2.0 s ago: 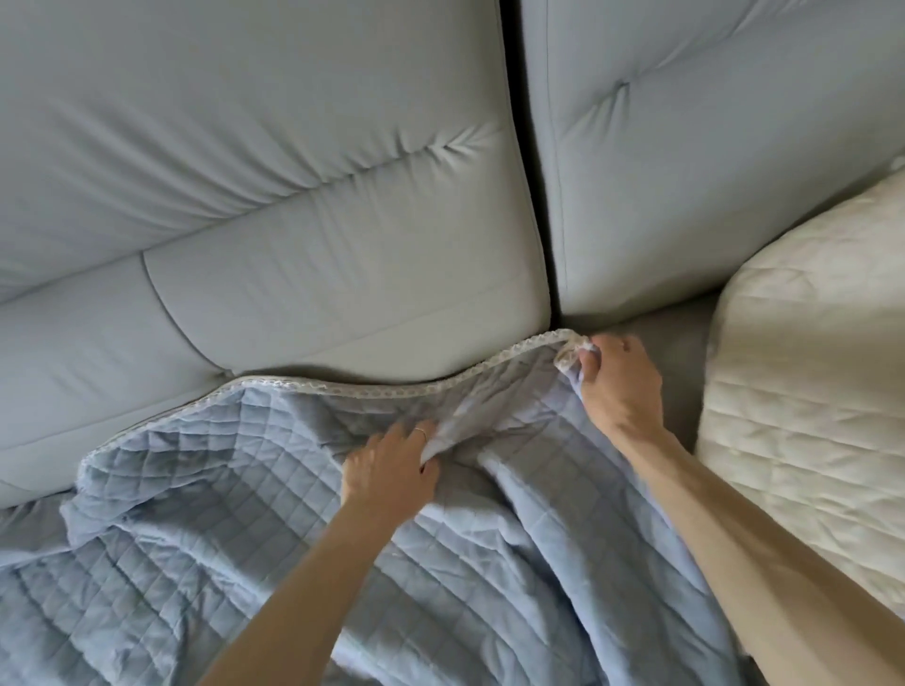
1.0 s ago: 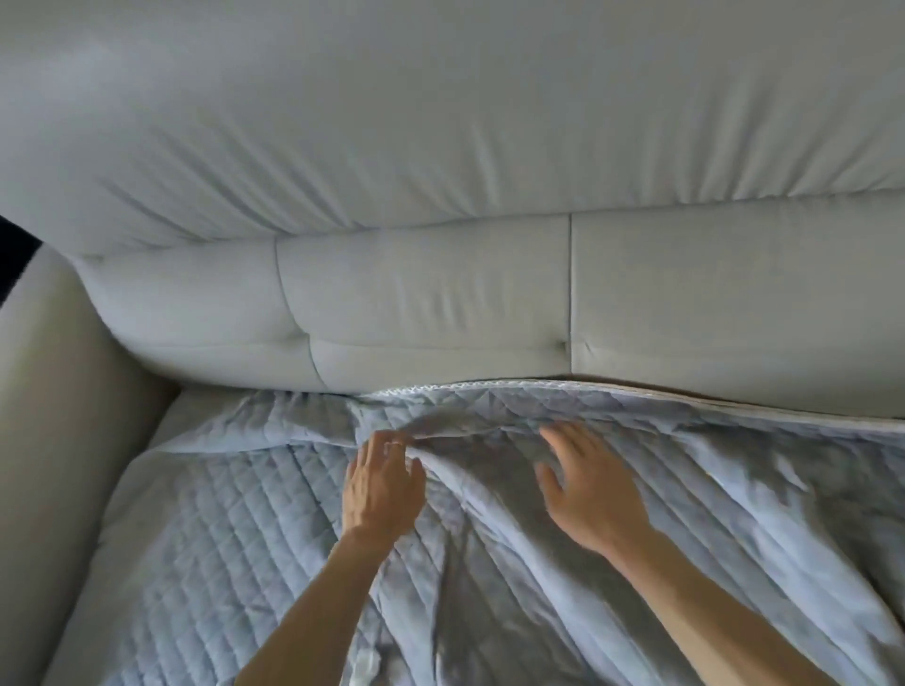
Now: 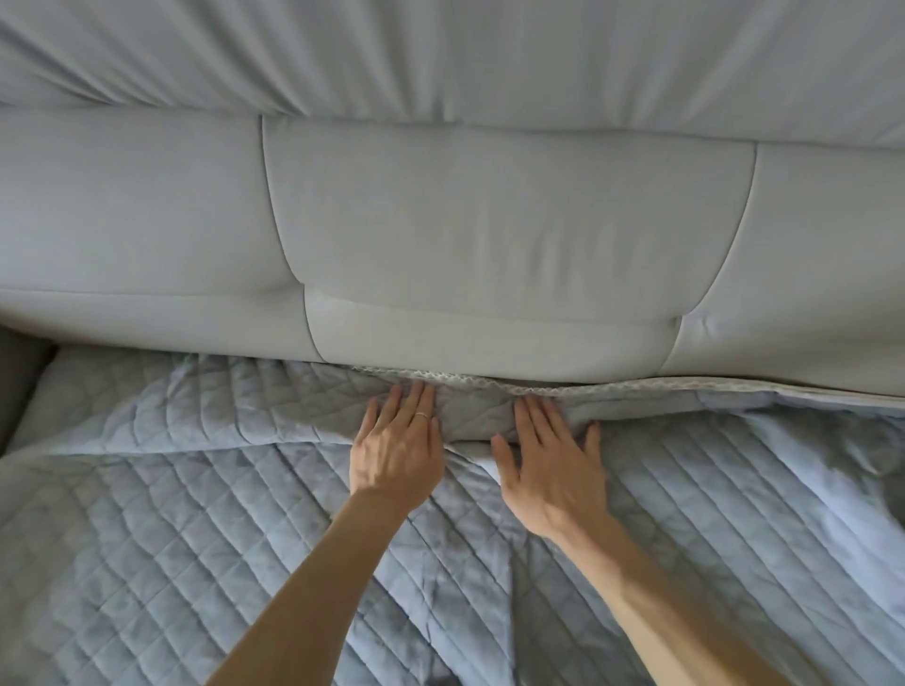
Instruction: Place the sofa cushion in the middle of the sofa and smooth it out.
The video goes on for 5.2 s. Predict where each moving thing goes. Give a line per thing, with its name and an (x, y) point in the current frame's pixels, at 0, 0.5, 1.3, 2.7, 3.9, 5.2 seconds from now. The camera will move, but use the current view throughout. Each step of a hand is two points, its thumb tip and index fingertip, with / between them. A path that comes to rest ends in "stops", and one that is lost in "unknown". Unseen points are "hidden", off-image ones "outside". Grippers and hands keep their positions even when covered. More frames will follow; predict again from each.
blue-gray quilted sofa cushion cover: (481, 537) (473, 546) (458, 548) (430, 548) (438, 550) (541, 551)
left hand: (433, 416)/(426, 380) (441, 396)/(429, 373) (451, 406)/(426, 373) (348, 432)/(354, 400) (400, 429)/(381, 367) (504, 444)/(519, 409)
right hand: (499, 434)/(518, 400) (510, 430)/(519, 402) (479, 414)/(511, 377) (400, 439)/(416, 389) (407, 440)/(451, 375) (652, 416)/(664, 396)

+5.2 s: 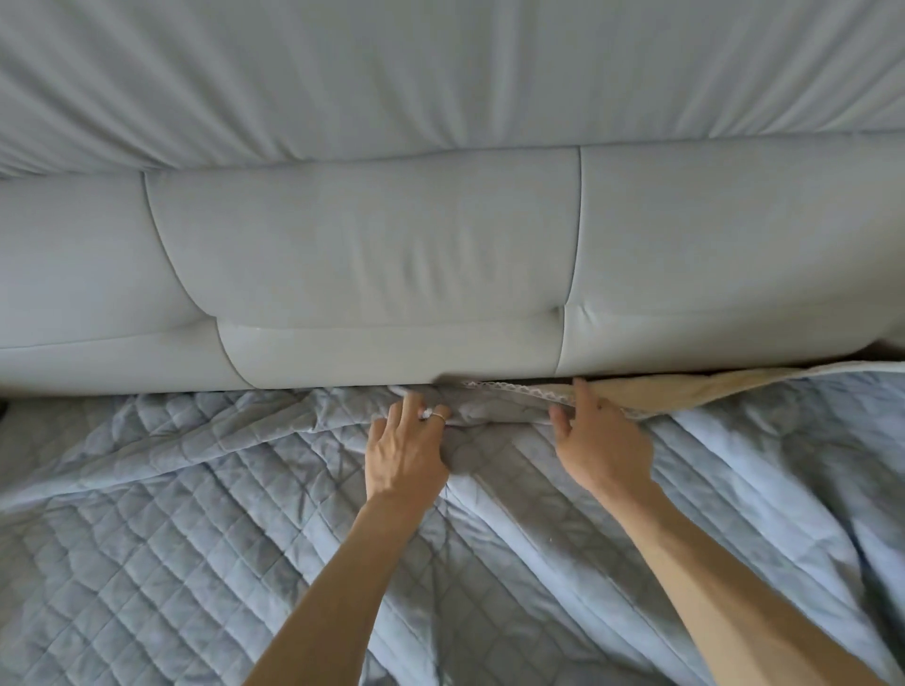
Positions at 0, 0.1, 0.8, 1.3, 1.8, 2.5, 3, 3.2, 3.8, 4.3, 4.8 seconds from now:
blue-gray quilted sofa cushion cover: (467, 545) (473, 551) (490, 559) (483, 557) (484, 558) (498, 538) (525, 557) (526, 551) (528, 545) (564, 542) (565, 529)
left hand: (426, 446)/(440, 412) (430, 453)/(441, 424) (504, 435)/(478, 382) (502, 434)/(477, 373) (503, 427)/(485, 372) (515, 425)/(488, 368) (544, 426)/(532, 374) (551, 423)/(532, 370) (550, 413)/(534, 369) (560, 431)/(575, 376) (568, 417)/(579, 365)
right hand: (561, 403)/(576, 384) (568, 398)/(574, 400) (526, 434)/(515, 392) (516, 425)/(517, 369) (521, 441)/(527, 381) (529, 423)/(524, 374) (568, 435)/(571, 388) (565, 435)/(562, 377) (563, 419)/(556, 378) (617, 431)/(612, 384) (595, 405)/(600, 369)

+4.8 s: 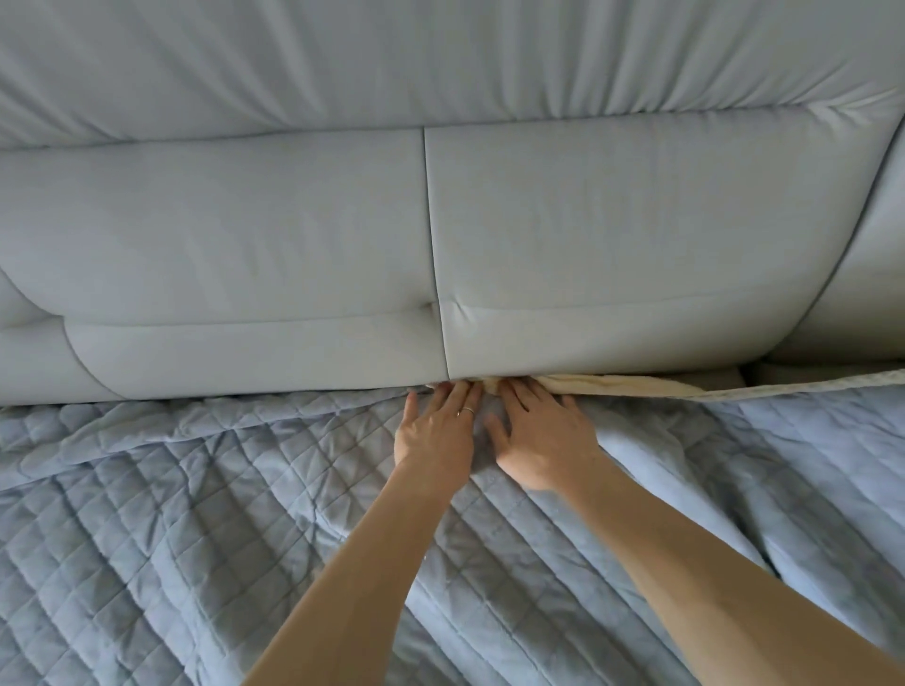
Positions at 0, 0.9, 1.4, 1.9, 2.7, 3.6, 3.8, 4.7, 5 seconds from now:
blue-gray quilted sofa cushion cover: (452, 552) (430, 574) (423, 578) (430, 562) (530, 583) (548, 562) (549, 551) (530, 570) (572, 575)
left hand: (464, 426)/(477, 370) (461, 420)/(454, 378) (453, 436)/(449, 381) (471, 412)/(447, 375) (588, 449)/(580, 384) (592, 390)/(568, 373) (588, 396)/(565, 375) (563, 415)/(547, 370) (624, 439)/(616, 380)
right hand: (489, 411)/(502, 374) (463, 423)/(477, 382) (469, 414)/(471, 383) (473, 417)/(471, 380) (618, 433)/(618, 382) (591, 401)/(580, 378) (587, 399)/(578, 375) (587, 418)/(577, 371) (671, 431)/(674, 383)

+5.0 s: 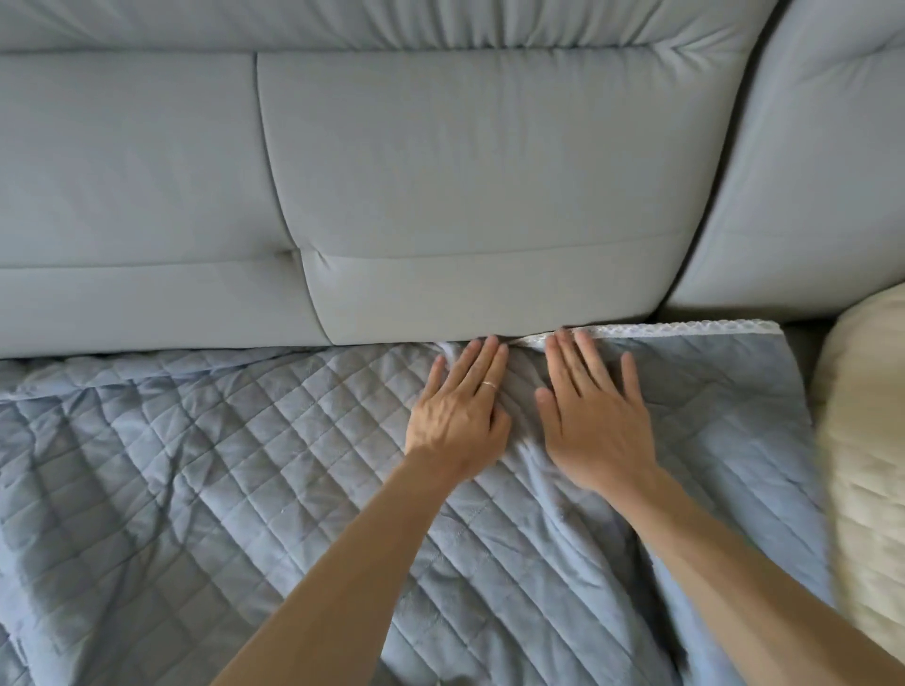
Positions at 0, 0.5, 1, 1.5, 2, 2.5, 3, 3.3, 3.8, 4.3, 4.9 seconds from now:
blue-gray quilted sofa cushion cover: (438, 530) (383, 479) (371, 481) (399, 497) (426, 465) (437, 476) (433, 447) (425, 464) (453, 471) (454, 458) (450, 444)
left hand: (498, 396)/(497, 338) (535, 395)/(526, 347) (559, 360)/(537, 326) (582, 393)/(575, 346) (614, 365)/(594, 326) (623, 401)/(612, 345) (631, 369)/(608, 330) (619, 391)/(615, 335) (641, 403)/(631, 353) (650, 392)/(662, 345) (671, 378)/(660, 344)
right hand: (545, 389)/(555, 342) (553, 377)/(562, 336) (561, 362)/(555, 333) (595, 385)/(599, 345) (615, 365)/(610, 329) (649, 401)/(655, 358) (642, 375)/(636, 337) (675, 395)/(680, 360) (663, 420)/(659, 359) (644, 407)/(644, 362) (663, 452)/(662, 394)

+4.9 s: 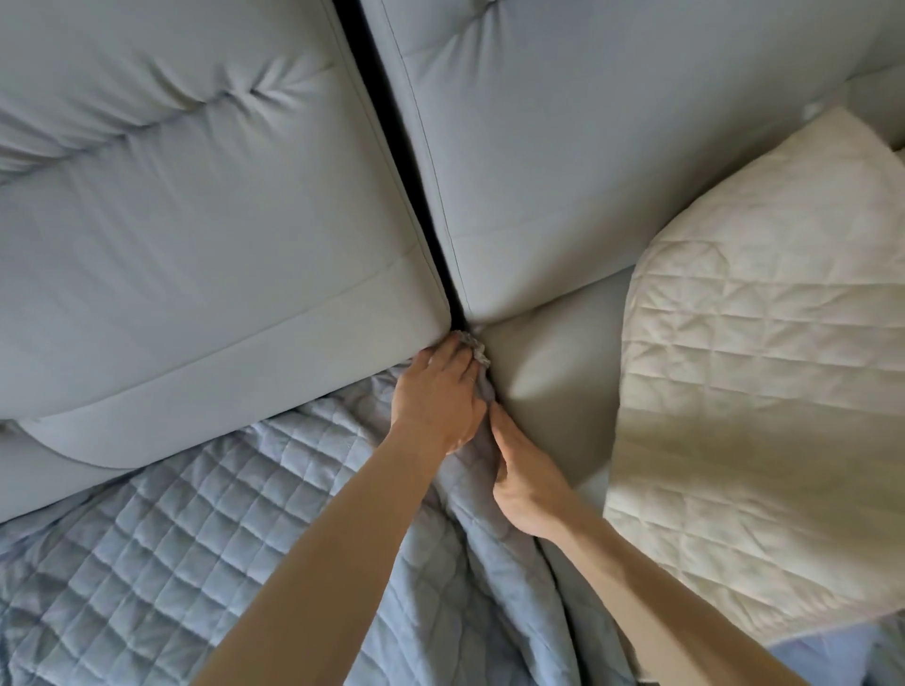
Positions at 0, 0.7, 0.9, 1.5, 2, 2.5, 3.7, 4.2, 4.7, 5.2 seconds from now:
blue-gray quilted sofa cushion cover: (247, 552) (246, 583) (241, 605) (235, 603) (277, 614) (254, 661) outside outside outside (312, 661)
left hand: (484, 386)/(477, 345) (516, 468)/(512, 443) (525, 516)/(525, 477) (524, 528)/(527, 490) (564, 563)/(544, 538) outside/(546, 593) outside outside outside (594, 685)/(584, 630)
right hand: (500, 459)/(492, 396) (516, 521)/(510, 473) (531, 560)/(530, 509) (553, 563)/(535, 560) (553, 616)/(554, 590) outside outside outside outside outside

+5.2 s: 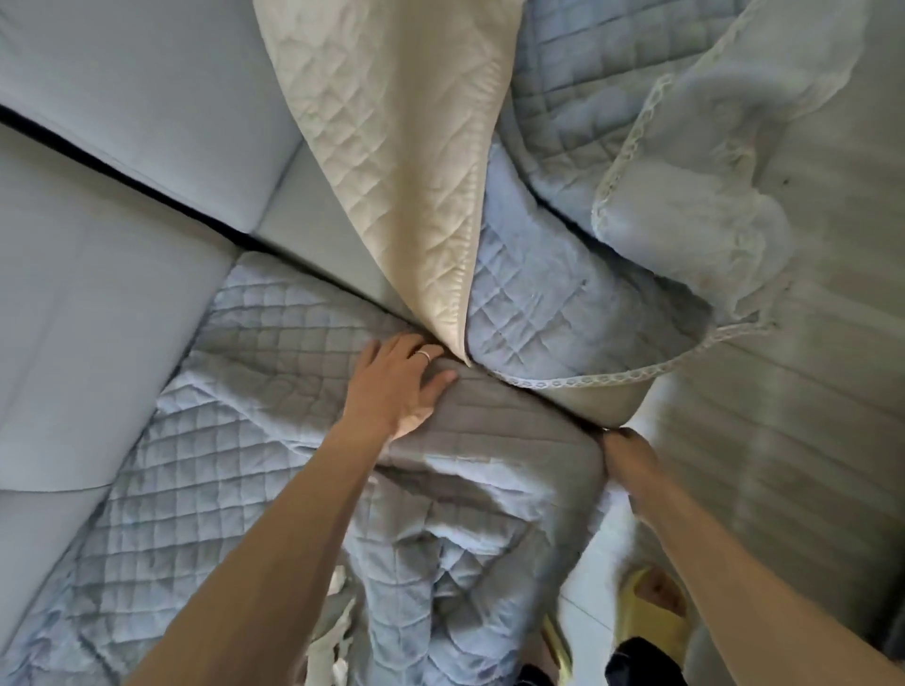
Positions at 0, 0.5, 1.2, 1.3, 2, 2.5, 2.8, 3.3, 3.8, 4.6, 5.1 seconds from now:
blue-gray quilted sofa cushion cover: (262, 495) (283, 476) (284, 499) (284, 499) (292, 410) (253, 431) (190, 465) (198, 473) (234, 491) (250, 481) (247, 474)
left hand: (452, 370)/(440, 350) (446, 348)/(443, 365) (332, 336)/(340, 308) (318, 334)/(327, 307) (264, 280)/(266, 259) (227, 293)/(229, 281) (238, 298)/(223, 272) (243, 283)/(226, 267) (261, 292)/(236, 276) (264, 286)/(235, 266) (267, 283)/(240, 266)
right hand: (592, 429)/(592, 440) (591, 426)/(607, 440) (403, 384)/(416, 363) (342, 348)/(352, 323) (323, 287)/(317, 276) (248, 263)/(247, 267) (255, 287)/(244, 252) (249, 265)/(241, 250) (255, 250)/(251, 247) (250, 252)/(249, 244) (250, 244)/(246, 243)

